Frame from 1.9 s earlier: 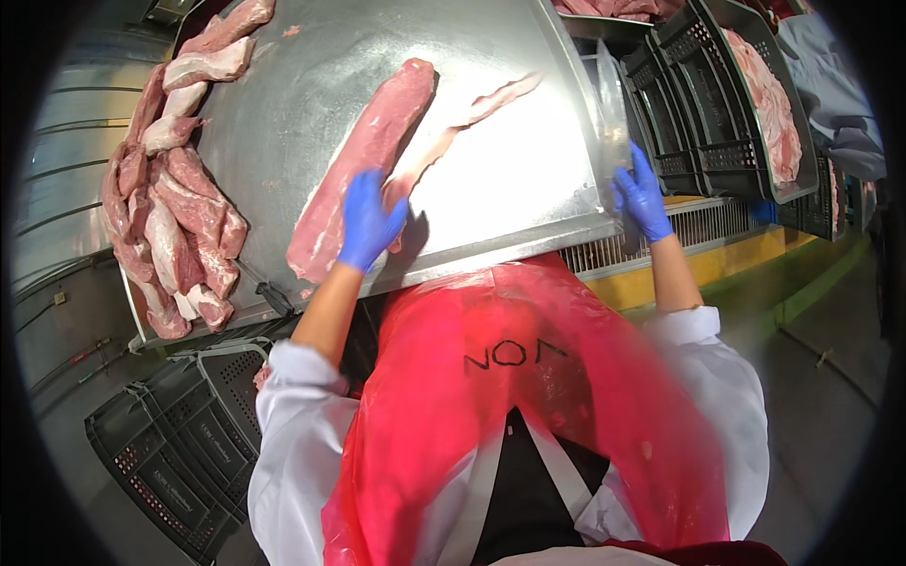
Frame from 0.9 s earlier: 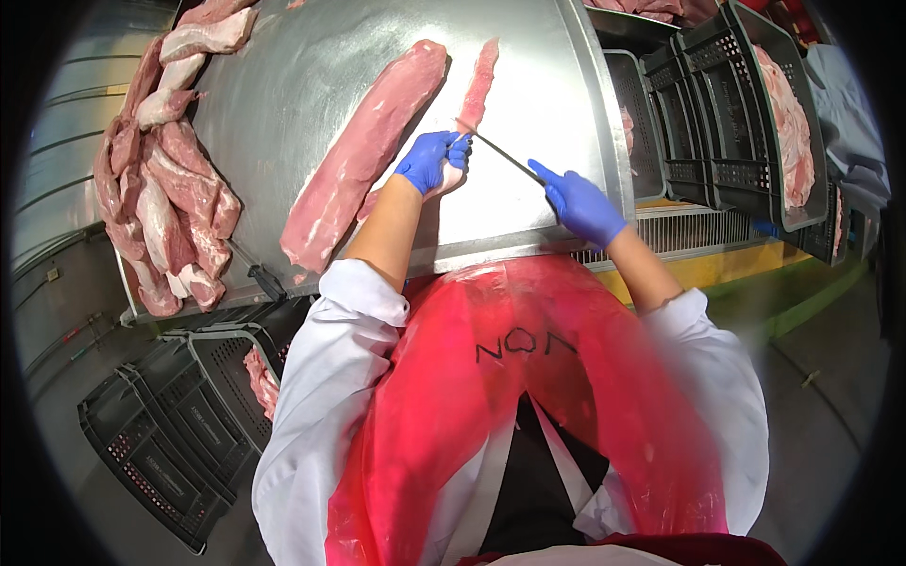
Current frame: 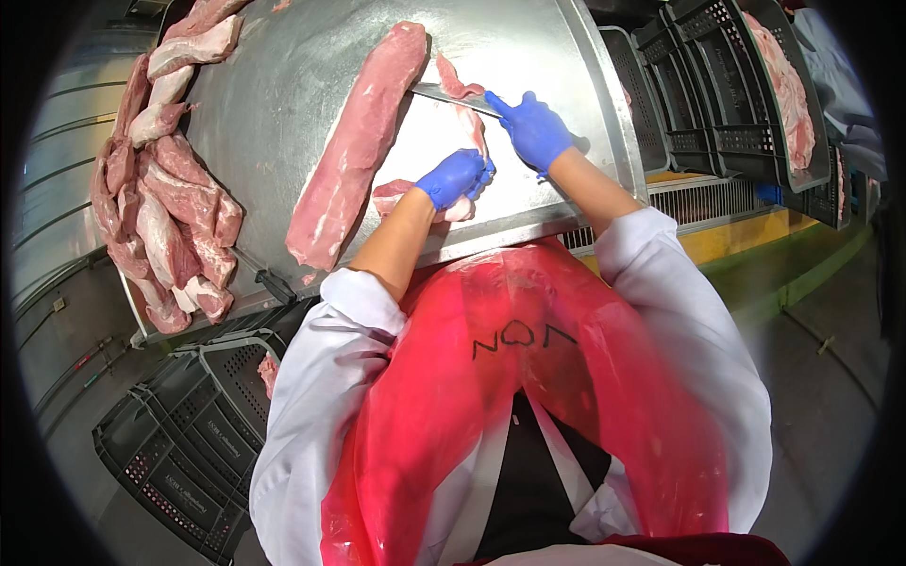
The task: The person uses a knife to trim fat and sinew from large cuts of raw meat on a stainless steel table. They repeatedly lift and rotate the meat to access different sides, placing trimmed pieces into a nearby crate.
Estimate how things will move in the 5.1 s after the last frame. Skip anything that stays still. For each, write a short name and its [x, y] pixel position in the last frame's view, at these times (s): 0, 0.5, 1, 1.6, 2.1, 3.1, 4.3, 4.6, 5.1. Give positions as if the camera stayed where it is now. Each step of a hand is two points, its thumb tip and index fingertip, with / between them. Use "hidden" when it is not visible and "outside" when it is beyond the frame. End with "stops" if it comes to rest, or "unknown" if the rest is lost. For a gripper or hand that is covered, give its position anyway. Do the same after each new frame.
large black-handled knife: [474, 103] [548, 72] [542, 120] [457, 173] [464, 164] [672, 205] [680, 164] [695, 175] [558, 105]
fatty pork offcut: [425, 204] [372, 214] [400, 165] [428, 189] [346, 211] [495, 117] [495, 117] [495, 117] [479, 123]
small lean meat strip: [453, 79] [564, 41] [562, 45] [562, 45] [562, 45] [570, 6] hidden hidden hidden
thin pale fat strip: hidden hidden hidden [439, 109] [445, 94] [472, 34] hidden hidden hidden
left hand: [485, 165]/[484, 176] [376, 187]/[377, 199] [414, 171]/[393, 152] [434, 216]/[425, 207] [352, 228]/[346, 215] [560, 27]/[534, 25] [499, 42]/[496, 34] outside [446, 146]/[444, 124]
right hand: [509, 123]/[492, 98] [569, 102]/[560, 76] [551, 131]/[540, 105] [507, 190]/[485, 166] [510, 181]/[490, 158] [666, 242]/[668, 217] [672, 202]/[672, 181] [683, 202]/[688, 182] [578, 151]/[584, 113]

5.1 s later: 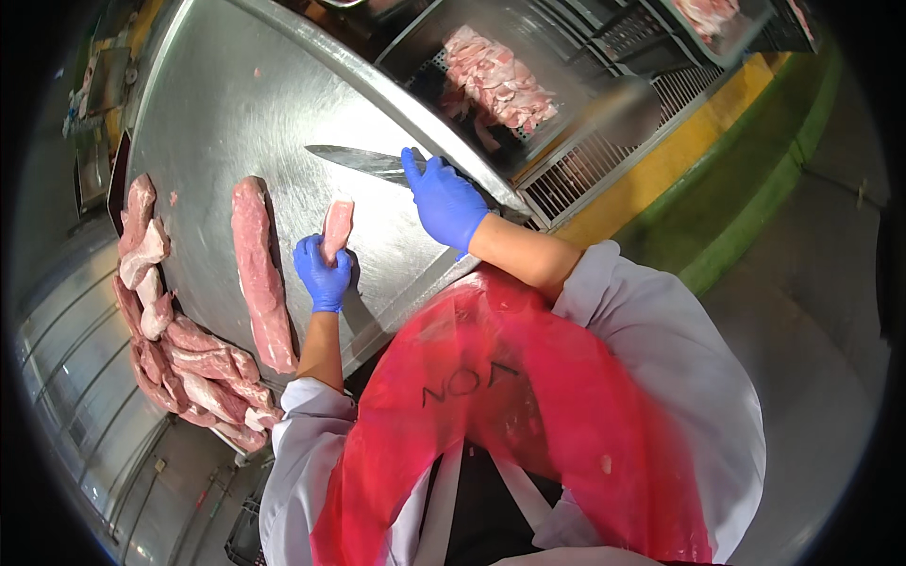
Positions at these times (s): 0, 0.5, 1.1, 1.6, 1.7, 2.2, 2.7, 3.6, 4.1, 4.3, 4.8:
large black-handled knife: [385, 167] [378, 188] [378, 188] [378, 188] [378, 188] [391, 145] [319, 186] [315, 169] [294, 127] [295, 126] [245, 140]
long lean pork loin: [259, 273] [259, 273] [259, 273] [259, 273] [259, 273] [259, 273] [273, 309] [296, 245] [300, 239] [294, 240] [273, 254]
fatty pork offcut: [337, 229] [332, 253] [337, 251] [287, 392] [295, 417] hidden hidden hidden hidden hidden hidden
left hand: [337, 251]/[322, 237] [334, 282]/[315, 266] [343, 278]/[327, 264] [333, 366]/[308, 348] [321, 418]/[302, 398] [326, 470]/[307, 471] [312, 324]/[295, 302] [256, 175]/[264, 176] [261, 147]/[271, 147] [259, 150]/[267, 149] [234, 174]/[235, 179]
right hand: [432, 196]/[417, 153] [491, 101]/[490, 93] [477, 78]/[477, 68] [302, 386]/[262, 382] [299, 382]/[261, 379] [446, 163]/[420, 137] [341, 203]/[344, 194] [306, 171]/[305, 165] [296, 146]/[292, 140] [297, 146]/[294, 139] [243, 158]/[237, 108]

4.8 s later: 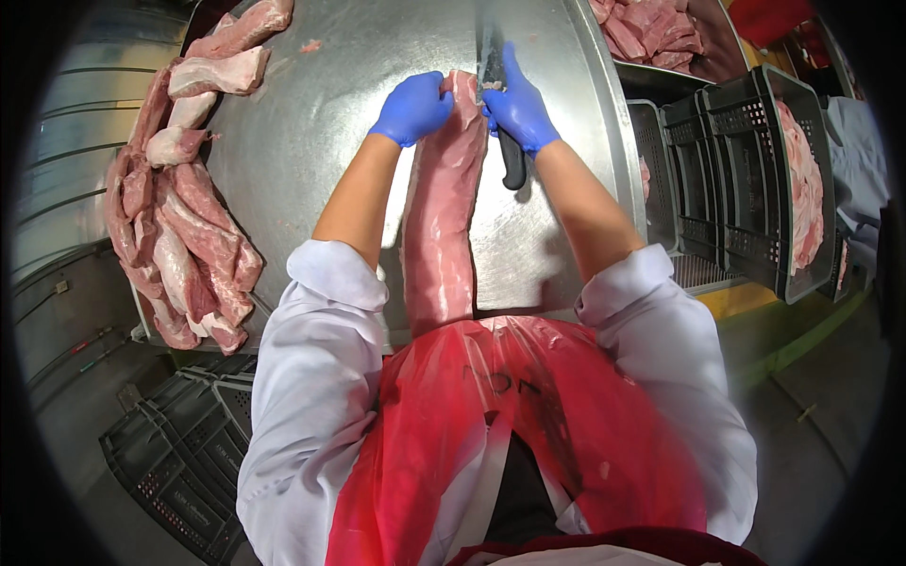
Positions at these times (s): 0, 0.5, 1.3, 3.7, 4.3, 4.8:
large black-handled knife: [495, 82] [483, 122] [490, 171] [439, 242] [492, 151] [505, 138]
long lean pork loin: [442, 202] [443, 211] [437, 223] [427, 243] [427, 243] [431, 226]
right hand: [488, 97]/[510, 49] [487, 140]/[490, 88] [487, 174]/[475, 126] [454, 260]/[420, 216] [487, 165]/[472, 142] [494, 147]/[490, 93]

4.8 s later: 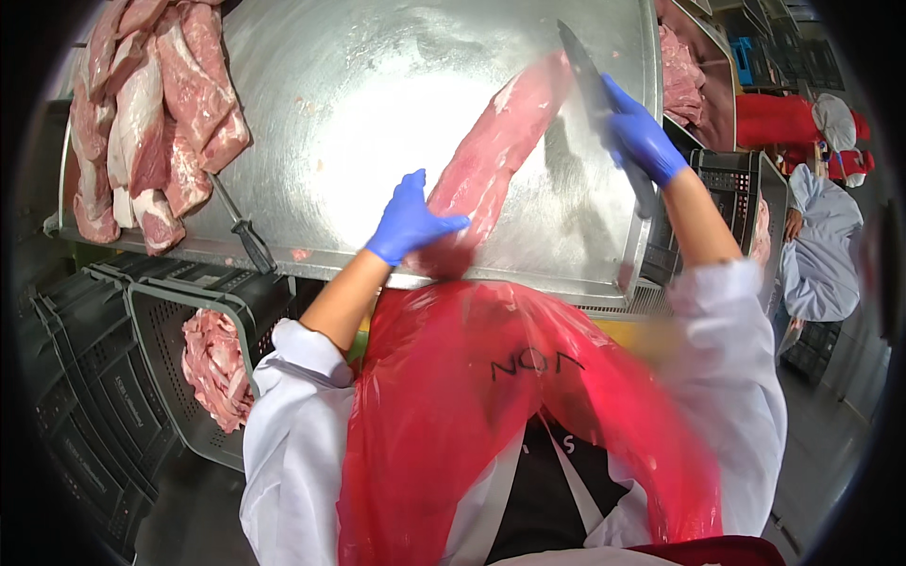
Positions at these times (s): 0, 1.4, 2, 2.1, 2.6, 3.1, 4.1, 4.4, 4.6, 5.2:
large black-handled knife: [606, 116] [642, 211] [539, 98] [539, 124] [525, 134] [526, 115] [457, 145] [510, 236] [563, 222] [598, 218]
long lean pork loin: [493, 158] [491, 148] [474, 128] [472, 128] [453, 140] [453, 140] [459, 121] [528, 120] [517, 122] [485, 128]
pork loin half with square-cut ends: hidden hidden hidden hidden hidden hidden [393, 146] [361, 176] [587, 61] hidden
short sinew sliver: hidden hidden [509, 60] [508, 60] [502, 71] [159, 344] hidden hidden hidden hidden
left hand: [458, 215]/[424, 172] [459, 188]/[444, 162] [513, 68]/[501, 71] [514, 64]/[503, 67] [512, 45]/[506, 48] [151, 359]/[145, 355] [397, 169]/[383, 130] [371, 158]/[375, 133] [595, 23]/[581, 21] [487, 123]/[460, 99]
right hand: [599, 118]/[601, 79] [662, 241]/[639, 184] [541, 104]/[544, 72] [545, 123]/[538, 87] [544, 161]/[528, 115] [531, 141]/[530, 108] [471, 171]/[476, 157] [528, 264]/[532, 252] [566, 256]/[570, 249] [593, 248]/[595, 237]

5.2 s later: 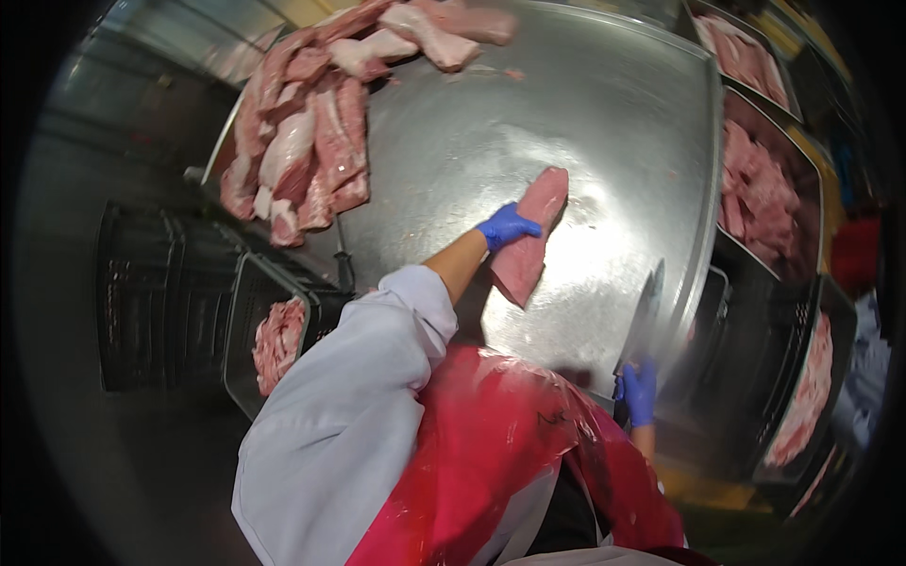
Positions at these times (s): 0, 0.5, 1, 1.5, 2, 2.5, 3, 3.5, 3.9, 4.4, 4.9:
large black-handled knife: [638, 337] [621, 292] [641, 293] [643, 306] [646, 295] [631, 294] [625, 289] [610, 291] [568, 227] [577, 251] [580, 299]
long lean pork loin: [531, 235] [749, 92] hidden hidden hidden hidden hidden hidden hidden hidden hidden
thick fat-capped pork loin: hidden hidden [278, 62] [276, 71] [322, 62] [433, 148] [487, 193] [519, 220] [528, 224] [523, 223] [530, 228]
left hand: [540, 231]/[530, 209] [534, 58]/[523, 43] [291, 88]/[264, 93] [284, 83]/[280, 87] [342, 93]/[311, 79] [438, 203]/[411, 174] [494, 211]/[480, 175] [523, 217]/[527, 182] [551, 206]/[558, 177] stops
right hand: [626, 364]/[632, 355] [614, 314]/[618, 308] [631, 324]/[637, 314] [634, 323]/[636, 319] [629, 315]/[631, 311] [616, 313]/[621, 309] [611, 304]/[614, 304] [600, 294]/[607, 285] [565, 240]/[590, 213] [577, 274]/[600, 237] [580, 326]/[597, 285]

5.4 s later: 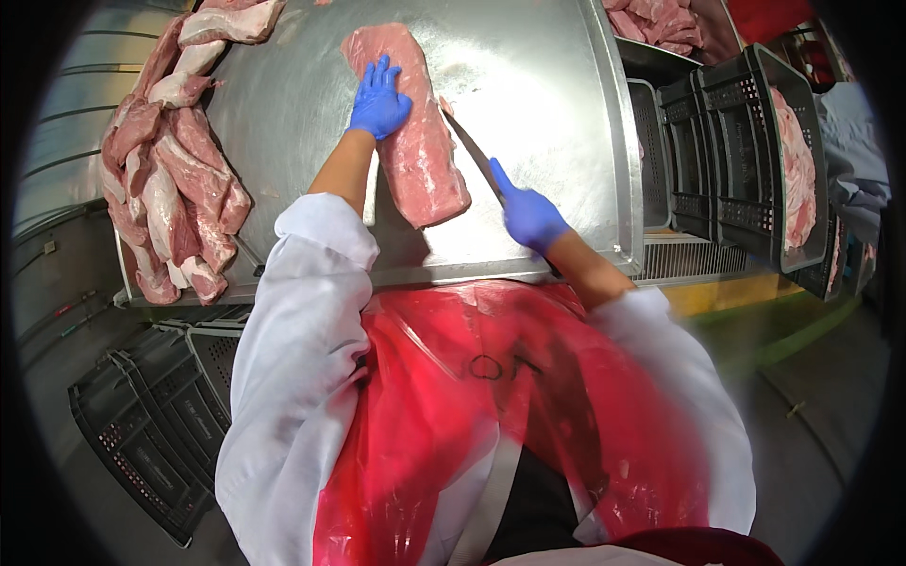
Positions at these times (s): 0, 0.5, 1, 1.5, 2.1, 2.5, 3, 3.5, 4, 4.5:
large black-handled knife: [484, 167] [619, 174] [582, 158] [582, 172] [554, 136] [448, 34] [449, 70] [443, 88] [444, 118] [436, 127]
thick fat-capped pork loin: [411, 125] [405, 119] [405, 119] [409, 110] [406, 101] [403, 92] [395, 93] [399, 95] [398, 88] [387, 104]
tiny fat scrap: [446, 106] [502, 147] hidden hidden hidden hidden hidden hidden hidden hidden
left hand: [407, 93]/[400, 66] [500, 146]/[499, 145] [252, 342]/[234, 333] [430, 92]/[370, 71] [406, 63]/[397, 33] [415, 60]/[407, 28] [417, 60]/[407, 25] [416, 56]/[406, 22] [408, 110]/[399, 69] [395, 105]/[384, 70]
right hand: [510, 202]/[501, 157] [616, 198]/[633, 151] [592, 186]/[600, 138] [590, 199]/[601, 152] [554, 152]/[565, 113] [447, 43]/[459, 10] [443, 60]/[453, 26] [443, 95]/[448, 60] [441, 127]/[453, 88] [436, 145]/[440, 105]

